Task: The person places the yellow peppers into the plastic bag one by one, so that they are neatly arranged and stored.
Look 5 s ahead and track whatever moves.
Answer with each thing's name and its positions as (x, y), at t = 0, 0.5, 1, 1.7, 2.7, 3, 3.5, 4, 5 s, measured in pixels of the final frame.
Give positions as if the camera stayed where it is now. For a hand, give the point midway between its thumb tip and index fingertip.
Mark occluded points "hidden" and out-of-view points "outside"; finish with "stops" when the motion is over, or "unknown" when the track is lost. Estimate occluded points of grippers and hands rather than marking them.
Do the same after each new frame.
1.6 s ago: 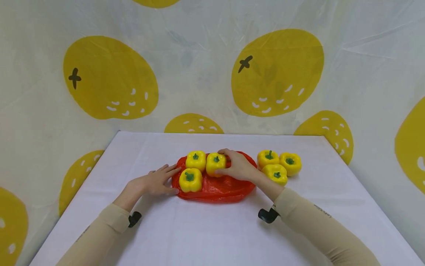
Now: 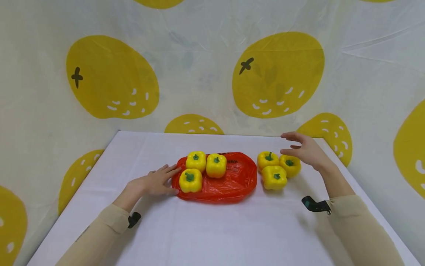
yellow bell pepper: (290, 166) (290, 166) (290, 166) (290, 165) (300, 157) (299, 153) (292, 145) (278, 143) (245, 156)
right hand: (286, 144) (300, 152) (300, 159) (295, 163) (306, 156) (306, 151) (299, 144) (285, 142) (250, 156)

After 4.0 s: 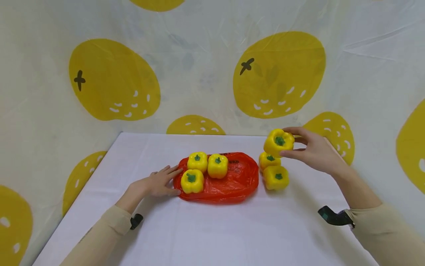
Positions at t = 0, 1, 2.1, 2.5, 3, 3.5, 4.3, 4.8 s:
yellow bell pepper: (279, 143) (246, 156) (226, 180) (222, 183) (219, 184) (215, 184) stops
right hand: (286, 142) (251, 156) (232, 179) (228, 182) (224, 183) (220, 184) (232, 176) (252, 167)

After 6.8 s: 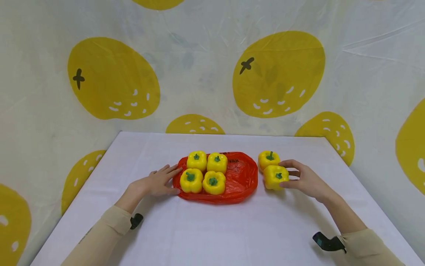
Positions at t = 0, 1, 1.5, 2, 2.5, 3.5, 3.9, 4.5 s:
yellow bell pepper: (276, 177) (276, 166) (265, 161) (252, 160) (242, 161) (238, 167) stops
right hand: (284, 174) (284, 163) (273, 156) (260, 156) (250, 158) (244, 165) (244, 163) (257, 157)

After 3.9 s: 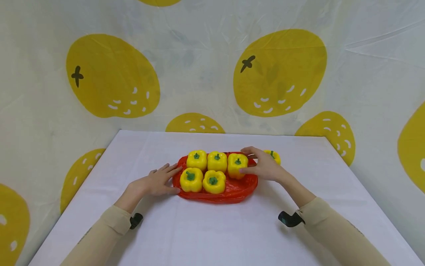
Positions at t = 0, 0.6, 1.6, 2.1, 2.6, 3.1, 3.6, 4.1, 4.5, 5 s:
yellow bell pepper: (274, 157) (274, 157) (274, 157) (270, 163) (270, 163) (272, 162) (274, 163) (270, 164) (266, 167) (258, 171)
right hand: (244, 162) (257, 156) (280, 154) (276, 157) (276, 158) (278, 159) (279, 158) (275, 159) (269, 162) (259, 166)

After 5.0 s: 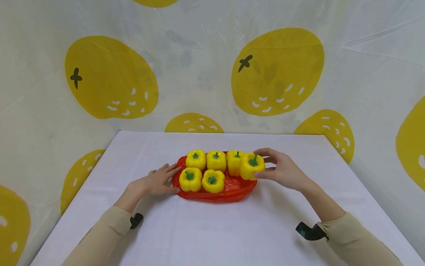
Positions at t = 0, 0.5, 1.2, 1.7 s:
yellow bell pepper: (252, 167) (242, 173) (238, 178) hidden
right hand: (258, 164) (248, 171) (244, 176) unknown

